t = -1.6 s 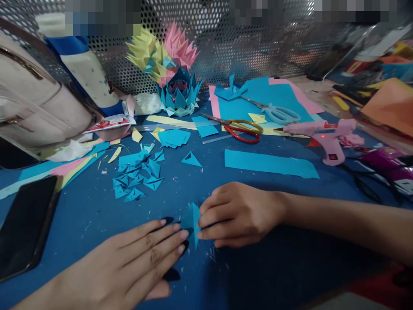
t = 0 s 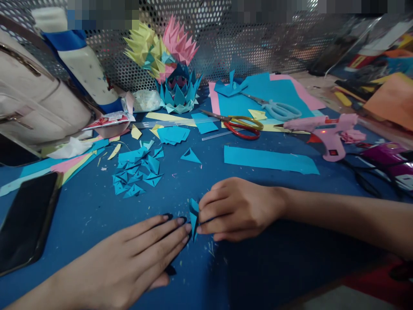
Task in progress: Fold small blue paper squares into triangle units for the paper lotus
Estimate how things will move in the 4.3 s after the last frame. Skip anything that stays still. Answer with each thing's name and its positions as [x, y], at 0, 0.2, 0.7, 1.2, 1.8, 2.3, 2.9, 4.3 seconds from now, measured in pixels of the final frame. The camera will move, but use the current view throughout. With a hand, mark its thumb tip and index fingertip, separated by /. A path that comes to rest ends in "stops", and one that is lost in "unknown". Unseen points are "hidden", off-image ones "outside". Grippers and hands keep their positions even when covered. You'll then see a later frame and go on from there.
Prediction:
small folded blue paper square: [194, 219] [193, 219] [192, 219] [192, 219] [191, 220] [207, 229] [203, 258] [204, 239]
left hand: [175, 279]/[190, 242] [174, 279]/[189, 240] [177, 277]/[193, 237] [171, 306]/[190, 235] outside/[186, 247] [184, 292]/[196, 236] [194, 279]/[199, 237] [195, 290]/[199, 247]
right hand: [216, 241]/[201, 233] [215, 242]/[201, 233] [214, 242]/[201, 232] [216, 242]/[201, 233] [216, 242]/[201, 234] [206, 213]/[192, 209] [204, 246]/[210, 227] [210, 243]/[211, 237]

